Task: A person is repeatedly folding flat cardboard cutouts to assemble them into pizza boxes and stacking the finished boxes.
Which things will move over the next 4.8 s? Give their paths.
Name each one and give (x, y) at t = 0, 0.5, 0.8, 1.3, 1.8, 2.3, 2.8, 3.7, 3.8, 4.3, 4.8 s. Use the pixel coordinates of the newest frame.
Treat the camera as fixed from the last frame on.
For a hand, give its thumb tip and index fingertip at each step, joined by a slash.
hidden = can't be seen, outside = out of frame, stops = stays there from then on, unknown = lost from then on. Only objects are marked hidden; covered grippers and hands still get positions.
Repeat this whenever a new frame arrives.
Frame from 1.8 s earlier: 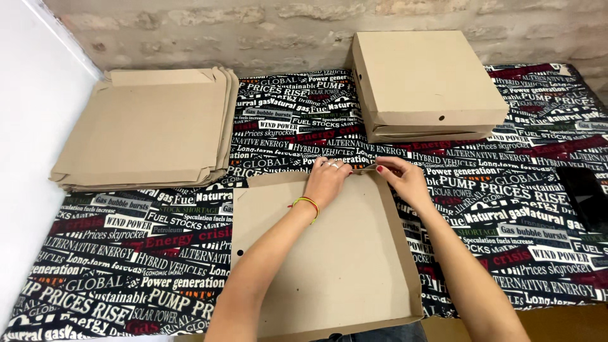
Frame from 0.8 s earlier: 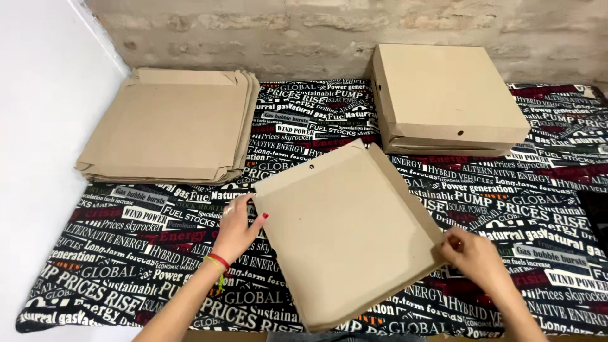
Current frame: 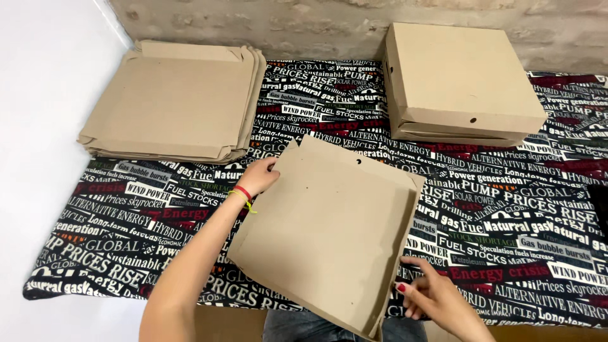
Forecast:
cardboard pizza box base with hole: (328, 233) (331, 198) (321, 163) (330, 106) (322, 85) (330, 79) stops
cardboard pizza box lid: (171, 100) (171, 100) (171, 100) (171, 100) (171, 100) (175, 99) (174, 102) (319, 214) (325, 214) (351, 224) (340, 232)
left hand: (274, 173)/(275, 175) (262, 156)/(263, 147) (263, 132)/(262, 119) (281, 91)/(279, 79) (276, 73)/(275, 65) (251, 121)/(232, 100) (241, 114)/(240, 119) (322, 286)/(310, 287) (336, 277)/(324, 285) (422, 263)/(417, 269) (382, 157)/(382, 156)
right hand: (405, 292)/(399, 262) (405, 275)/(409, 238) (386, 211)/(399, 174) (385, 142)/(382, 114) (373, 106)/(370, 97) (359, 175)/(353, 162) (374, 233)/(364, 221) (427, 176)/(393, 169) (436, 171)/(399, 171) (422, 174)/(416, 159) (412, 156)/(399, 143)

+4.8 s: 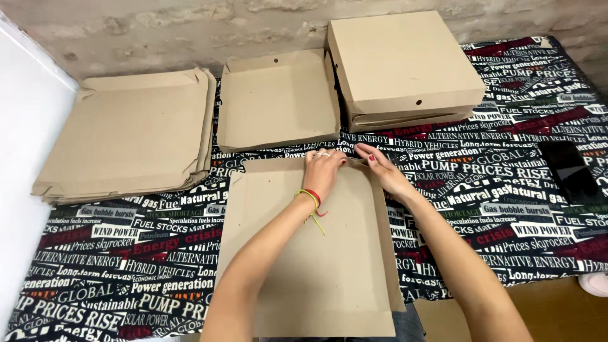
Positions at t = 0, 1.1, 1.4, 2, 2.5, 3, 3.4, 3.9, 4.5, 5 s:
cardboard pizza box base with hole: (279, 100) (279, 100) (279, 100) (279, 100) (279, 100) (274, 90) (281, 122) (289, 203) (302, 211) (297, 222)
cardboard pizza box lid: (309, 247) (278, 208) (287, 174) (307, 171) (321, 192) (356, 195) (466, 127) (460, 66) (392, 45) (356, 90)
left hand: (345, 160)/(345, 159) (227, 123)/(227, 129) (203, 134)/(204, 136) (240, 157)/(228, 150) (241, 167)/(231, 164) (269, 149)/(266, 134) (283, 177)/(286, 173) (263, 210)/(259, 208) (241, 153)/(246, 153) (236, 150)/(250, 153)
right hand: (368, 156)/(355, 145) (370, 190)/(360, 176) (356, 193)/(352, 176) (382, 154)/(375, 159) (389, 196)/(393, 172) (425, 213)/(423, 188) (503, 201)/(506, 201) (484, 159)/(497, 155) (422, 113)/(442, 95) (393, 123)/(398, 116)

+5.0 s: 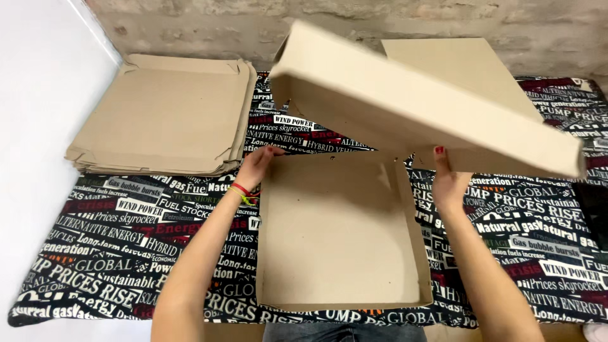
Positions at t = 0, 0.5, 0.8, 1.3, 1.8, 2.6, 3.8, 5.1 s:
cardboard pizza box base with hole: (340, 231) (346, 276) (346, 276) (346, 276) (346, 276) (355, 246) (337, 188) (361, 235)
cardboard pizza box lid: (418, 109) (325, 191) (338, 201) (350, 227) (348, 234) (352, 243) (334, 186) (354, 234)
left hand: (271, 148)/(283, 153) (278, 156)/(275, 143) (270, 159)/(265, 149) (284, 202)/(273, 175) (276, 214)/(271, 186) (284, 236)/(272, 202) (272, 236)/(261, 202) (279, 261)/(273, 239)
right hand: (438, 146)/(444, 140) (399, 173)/(385, 161) (403, 179)/(396, 165) (418, 199)/(408, 176) (437, 218)/(426, 199) (423, 244)/(424, 218) (396, 251)/(406, 199) (424, 267)/(429, 236)

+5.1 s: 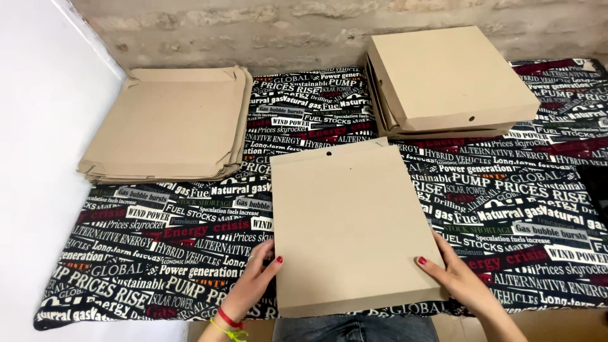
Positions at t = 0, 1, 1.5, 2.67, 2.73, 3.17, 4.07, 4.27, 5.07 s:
cardboard pizza box base with hole: (351, 228) (344, 242) hidden hidden hidden hidden (309, 217) (303, 172) (313, 100)
cardboard pizza box lid: (351, 230) (345, 249) (347, 253) (341, 242) (338, 239) (348, 226) (565, 242) (551, 218) (460, 216)
left hand: (279, 260)/(275, 239) (300, 195)/(286, 182) (287, 187)/(281, 174) (275, 258)/(256, 224) (273, 254)/(254, 221) (257, 217)/(261, 204) (286, 286)/(292, 284) (279, 236)/(293, 234) (306, 145)/(307, 131)
right hand: (421, 259)/(427, 228) (385, 180)/(389, 172) (393, 168)/(395, 166) (391, 171)/(394, 160) (387, 168)/(390, 158) (421, 161)/(433, 163) (554, 213)/(542, 193) (540, 215)/(529, 196) (508, 209)/(504, 223)

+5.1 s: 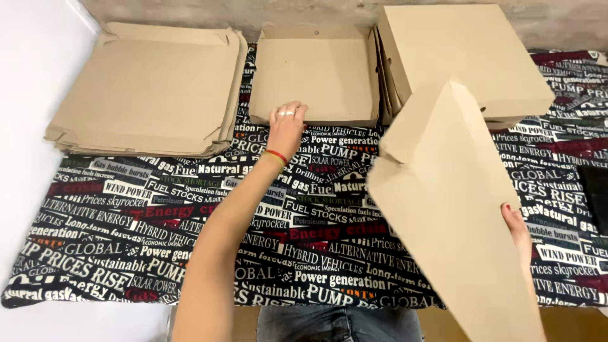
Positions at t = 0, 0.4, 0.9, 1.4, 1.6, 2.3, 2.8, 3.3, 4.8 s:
cardboard pizza box base with hole: (315, 76) (311, 82) (311, 82) (311, 82) (311, 82) (311, 82) (311, 82) (311, 82) (308, 205)
cardboard pizza box lid: (456, 209) (374, 208) (385, 229) (360, 164) (342, 205) (341, 251) (340, 244) (334, 218) (547, 180)
left hand: (304, 125)/(306, 110) (274, 187)/(269, 153) (262, 166)/(277, 163) (265, 178)/(263, 154) (274, 218)/(257, 182) (273, 181)/(260, 164) (254, 163)/(258, 164) (257, 141)/(260, 143) (297, 230)/(290, 216)
right hand: (507, 206)/(499, 220) (472, 229)/(477, 215) (562, 254)/(523, 193) (465, 187)/(482, 153) (436, 189)/(448, 154) (404, 202)/(400, 183) (426, 170)/(410, 182) (402, 181)/(398, 165) outside

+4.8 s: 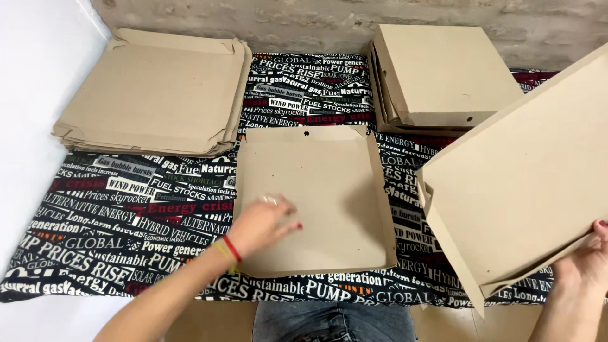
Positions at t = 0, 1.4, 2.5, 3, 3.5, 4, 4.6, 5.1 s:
cardboard pizza box base with hole: (312, 199) (316, 247) (316, 247) (316, 247) (328, 209) (328, 203) (325, 200) (324, 197)
cardboard pizza box lid: (532, 181) (305, 173) (319, 207) (322, 205) (326, 205) (328, 198) (325, 197) (324, 194)
left hand: (300, 224)/(293, 212) (239, 137)/(251, 130) (242, 193)/(235, 174) (255, 182)/(245, 170) (272, 226)/(258, 189) (274, 279)/(280, 242) (271, 276)/(268, 234) (272, 273)/(257, 222)
right hand: (594, 222)/(596, 204) (372, 177)/(380, 176) (420, 224)/(398, 204) (388, 213)/(388, 185) (391, 210)/(395, 189) (402, 260)/(398, 211) (404, 243)/(400, 220) (389, 241)/(389, 205)

